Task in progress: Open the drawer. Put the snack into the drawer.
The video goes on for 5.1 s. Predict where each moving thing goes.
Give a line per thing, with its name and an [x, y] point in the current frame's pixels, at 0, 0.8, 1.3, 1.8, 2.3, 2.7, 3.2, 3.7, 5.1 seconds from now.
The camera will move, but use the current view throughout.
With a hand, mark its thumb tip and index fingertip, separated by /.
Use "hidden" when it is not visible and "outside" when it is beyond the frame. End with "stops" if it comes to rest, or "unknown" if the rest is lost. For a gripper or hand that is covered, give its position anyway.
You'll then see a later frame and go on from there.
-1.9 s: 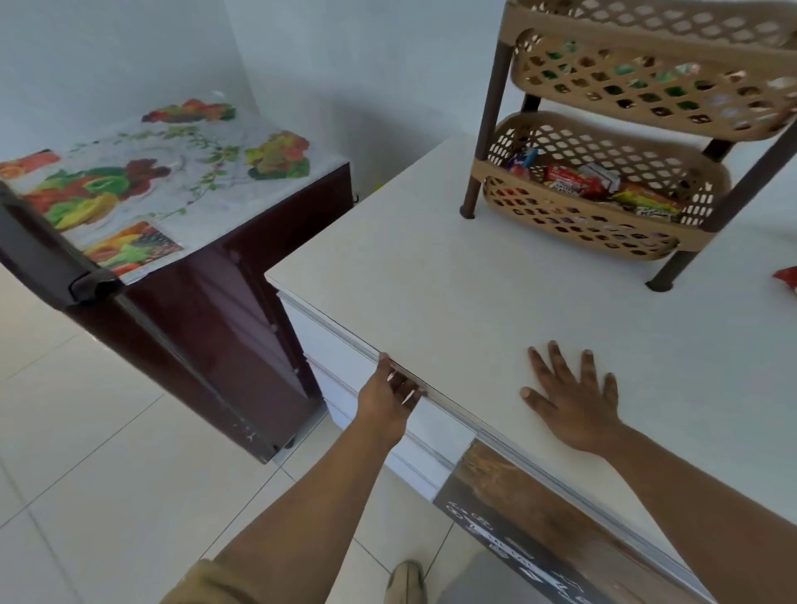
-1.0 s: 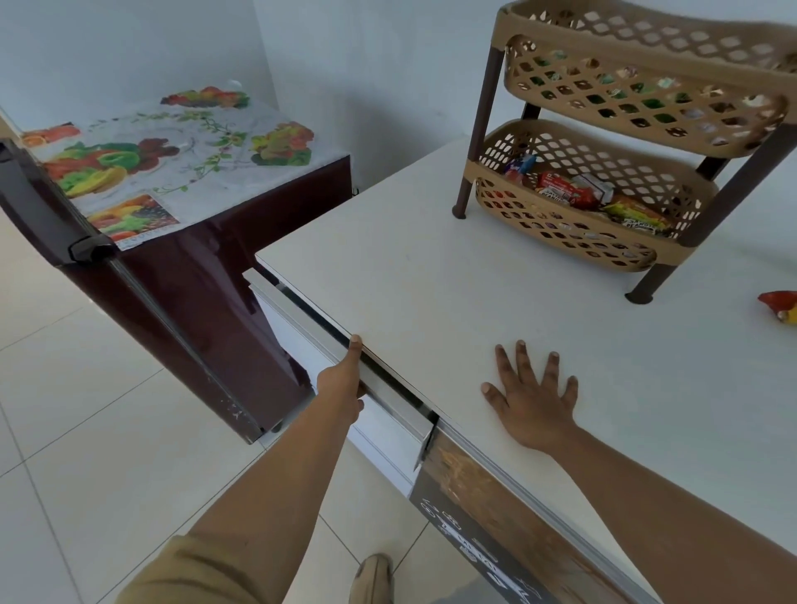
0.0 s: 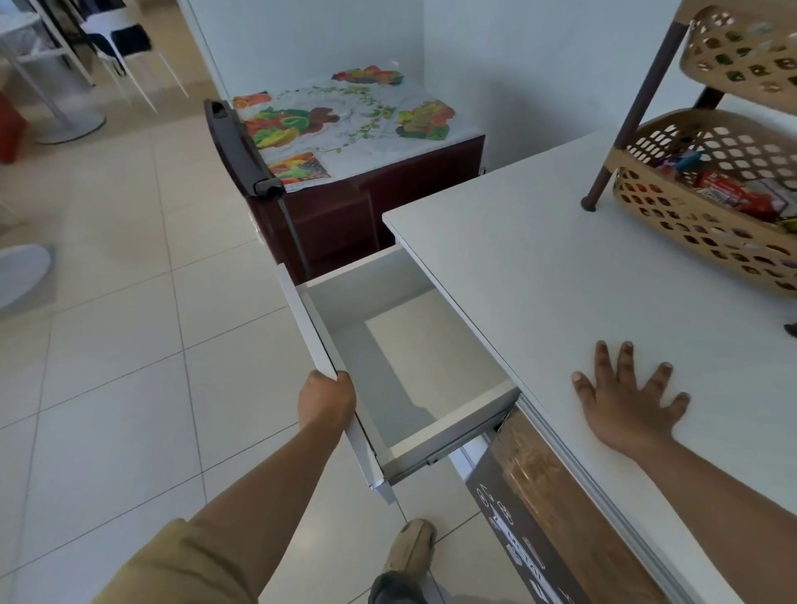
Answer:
white drawer: [386, 367] [381, 352] stops
salted peanuts packet: hidden hidden outside outside outside outside outside outside [385, 290]
blue cookie packet: hidden hidden outside outside outside outside outside outside [441, 319]
left hand: [337, 374]/[330, 388] [413, 360]/[385, 327] [653, 425]/[646, 359] [758, 452]/[768, 393] outside outside outside outside [373, 304]/[381, 305]
right hand: [577, 373]/[601, 346] [600, 426]/[609, 385] [741, 492]/[784, 459] outside outside outside outside outside [434, 335]/[440, 311]

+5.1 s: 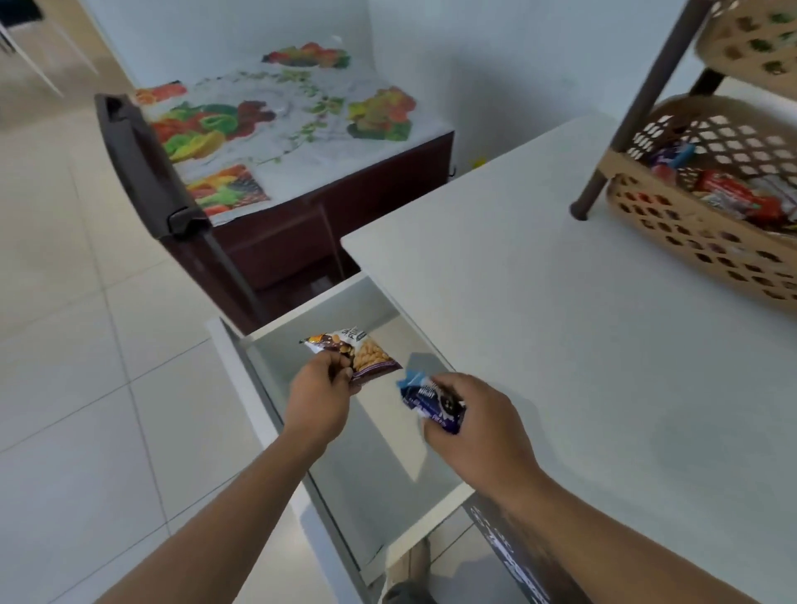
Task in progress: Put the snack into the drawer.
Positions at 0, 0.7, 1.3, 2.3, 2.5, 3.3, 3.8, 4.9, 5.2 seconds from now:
salted peanuts packet: [355, 354] [375, 376] [367, 386] [369, 397] stops
blue cookie packet: [431, 401] [392, 433] [383, 432] hidden hidden hidden hidden hidden hidden
left hand: [341, 368]/[351, 370] [362, 395]/[362, 393] [353, 403]/[352, 397] outside/[796, 428] outside outside outside outside outside
right hand: [423, 421]/[428, 383] [408, 433]/[395, 419] [392, 428]/[390, 408] [781, 499]/outside outside outside outside outside outside

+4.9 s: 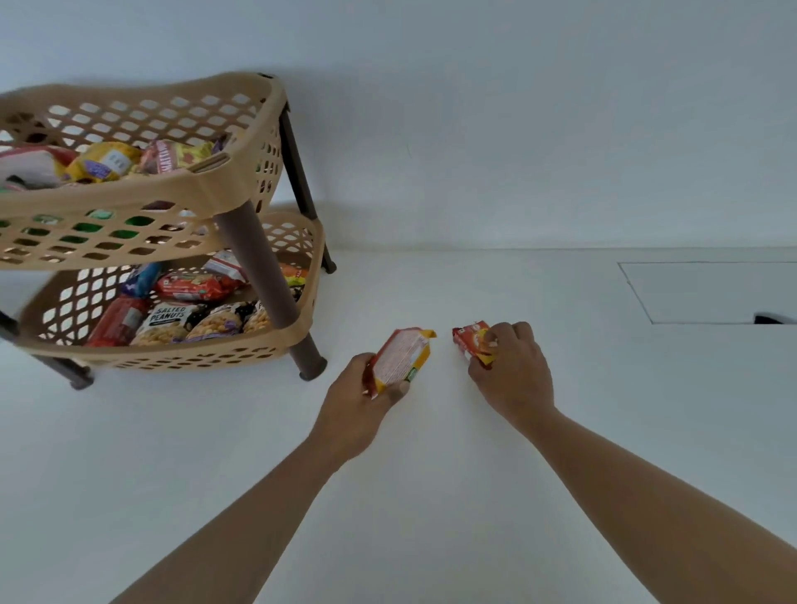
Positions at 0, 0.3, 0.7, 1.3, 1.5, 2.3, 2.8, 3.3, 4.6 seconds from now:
red, yellow and white biscuit packet: [400, 359] [285, 473] outside outside outside outside outside outside outside
small red snack packet: [474, 342] [440, 400] [298, 505] outside outside outside outside outside outside
left hand: [405, 380]/[388, 361] [292, 505]/[281, 474] outside outside outside outside outside outside outside
right hand: [476, 365]/[489, 345] [434, 409]/[445, 389] [295, 521]/[308, 477] outside outside outside outside outside outside

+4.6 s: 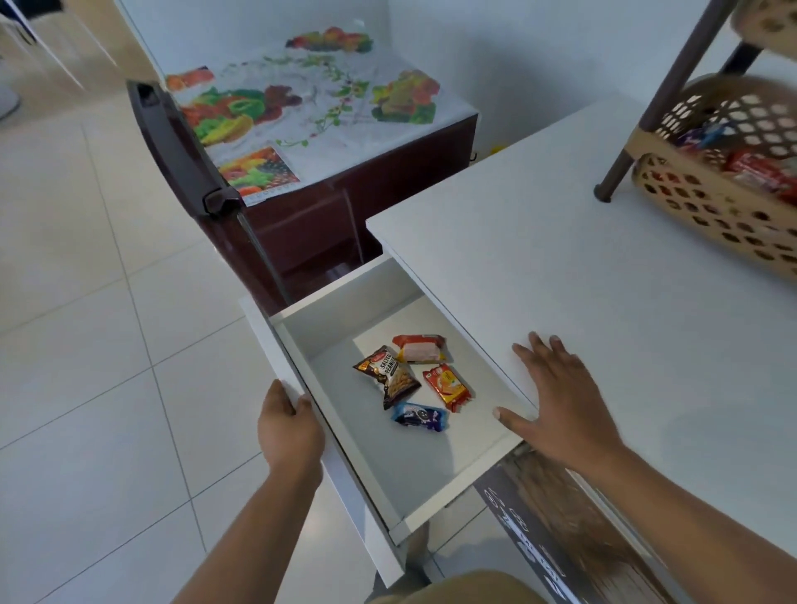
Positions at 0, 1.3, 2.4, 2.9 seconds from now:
white drawer: [374, 405] [425, 353] [424, 334] [429, 319]
left hand: [301, 404]/[281, 395] [412, 344]/[412, 346] [407, 283]/[451, 318] [511, 327]/[474, 288]
right hand: [494, 407]/[518, 342] [507, 384]/[518, 338] [501, 386]/[517, 341] [523, 387]/[548, 344]

